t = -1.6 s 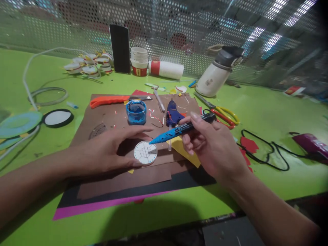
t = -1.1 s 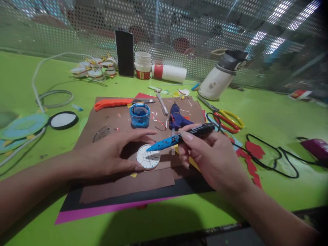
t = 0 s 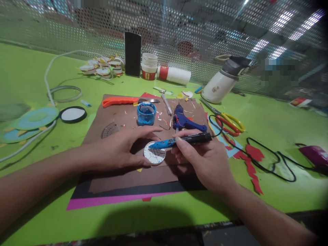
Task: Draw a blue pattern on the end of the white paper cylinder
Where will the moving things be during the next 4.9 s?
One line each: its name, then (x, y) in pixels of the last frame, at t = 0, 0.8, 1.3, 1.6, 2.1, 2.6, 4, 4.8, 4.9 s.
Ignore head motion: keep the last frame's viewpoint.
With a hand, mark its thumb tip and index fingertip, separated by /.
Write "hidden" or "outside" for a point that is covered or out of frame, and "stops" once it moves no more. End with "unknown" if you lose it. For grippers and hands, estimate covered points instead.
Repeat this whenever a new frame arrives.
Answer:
black marker with blue tip: (180, 141) (178, 143) (177, 143) (178, 144) (177, 149) (181, 145) (185, 138) (179, 141) (179, 141)
right hand: (167, 137)/(168, 142) (161, 141)/(165, 142) (158, 141)/(167, 143) (159, 143)/(169, 146) (163, 150)/(163, 152) (168, 144)/(170, 146) (172, 134)/(177, 140) (167, 138)/(170, 143) (167, 138)/(170, 143)

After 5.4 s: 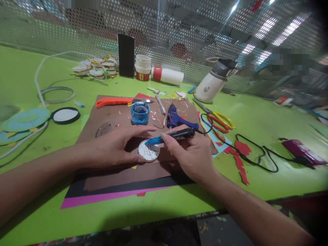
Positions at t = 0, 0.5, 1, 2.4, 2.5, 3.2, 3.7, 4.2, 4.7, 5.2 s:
black marker with blue tip: (170, 137) (177, 134) (174, 136) stops
right hand: (157, 135)/(161, 142) (164, 129)/(170, 135) (163, 133)/(166, 139) (161, 135)/(164, 141) (161, 135)/(164, 141) (160, 137)/(164, 142) (162, 131)/(167, 139) (160, 134)/(164, 140) (160, 134)/(165, 140) (163, 133)/(167, 138)

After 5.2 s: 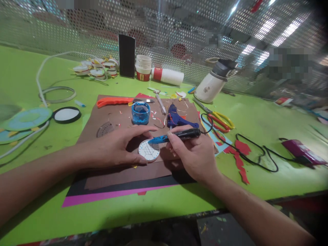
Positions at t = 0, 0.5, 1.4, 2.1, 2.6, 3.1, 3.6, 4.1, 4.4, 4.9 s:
black marker with blue tip: (174, 137) (176, 137) (174, 139) (177, 137) (175, 139) (174, 137) (186, 132) (189, 128) (194, 119) (151, 101)
left hand: (150, 162)/(159, 132) (149, 161)/(159, 130) (149, 161)/(159, 130) (149, 162)/(159, 131) (149, 161)/(158, 126) (149, 160)/(158, 127) (149, 160)/(157, 128) (145, 157)/(155, 126) (144, 157)/(156, 132) (149, 158)/(156, 143)
right hand: (163, 133)/(168, 137) (167, 133)/(169, 137) (166, 138)/(167, 141) (168, 134)/(171, 136) (167, 137)/(167, 139) (160, 132)/(169, 143) (172, 120)/(181, 138) (184, 112)/(182, 124) (191, 103)/(187, 116) (142, 101)/(150, 110)

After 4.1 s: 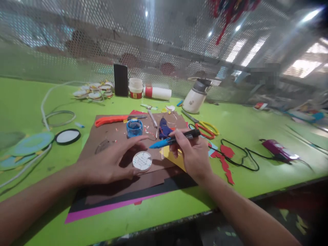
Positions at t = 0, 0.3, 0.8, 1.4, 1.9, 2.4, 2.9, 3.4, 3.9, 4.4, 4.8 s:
black marker with blue tip: (174, 139) (177, 132) (143, 118) (140, 122) (169, 115) (171, 140) (166, 142) (163, 146) (161, 149) stops
left hand: (140, 169)/(148, 139) (140, 169)/(150, 145) (144, 170)/(150, 155) (144, 170)/(151, 153) (144, 170)/(152, 147) (143, 174)/(151, 142) (147, 178)/(153, 138) (144, 170)/(153, 137) (145, 172)/(154, 138) stops
right hand: (168, 128)/(169, 136) (172, 121)/(173, 129) (135, 118)/(143, 125) (134, 124)/(138, 128) (154, 108)/(163, 120) (163, 129)/(171, 140) (159, 134)/(161, 141) (151, 145)/(158, 145) (151, 146)/(152, 152) (151, 147)/(152, 151) (149, 154)/(152, 153)

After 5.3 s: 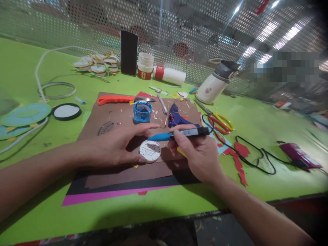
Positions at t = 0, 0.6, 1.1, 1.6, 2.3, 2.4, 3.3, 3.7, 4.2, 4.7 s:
black marker with blue tip: (178, 135) (182, 137) (173, 143) (172, 143) (186, 135) (184, 136) (177, 138) (175, 138) (173, 139) (172, 140)
left hand: (151, 161)/(162, 129) (151, 161)/(161, 129) (150, 161)/(163, 133) (152, 162)/(163, 133) (151, 162)/(162, 132) (151, 162)/(161, 132) (151, 162)/(161, 135) (149, 161)/(158, 127) stops
right hand: (165, 131)/(169, 135) (171, 129)/(168, 135) (152, 140)/(163, 142) (150, 141)/(160, 144) (166, 129)/(171, 136) (167, 128)/(173, 137) (155, 138)/(167, 136) (157, 139)/(164, 139) (156, 140)/(163, 139) (155, 142)/(161, 141)

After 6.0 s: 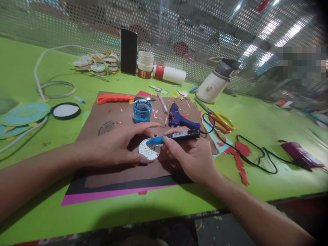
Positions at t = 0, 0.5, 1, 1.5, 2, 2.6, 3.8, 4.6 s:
black marker with blue tip: (173, 137) (170, 138) (180, 135) (174, 136) (173, 137) (179, 135) (174, 136) (180, 136)
right hand: (156, 138)/(160, 141) (153, 140)/(156, 142) (162, 132)/(166, 139) (159, 136)/(163, 142) (158, 138)/(162, 141) (161, 133)/(165, 139) (158, 136)/(161, 141) (163, 133)/(169, 143)

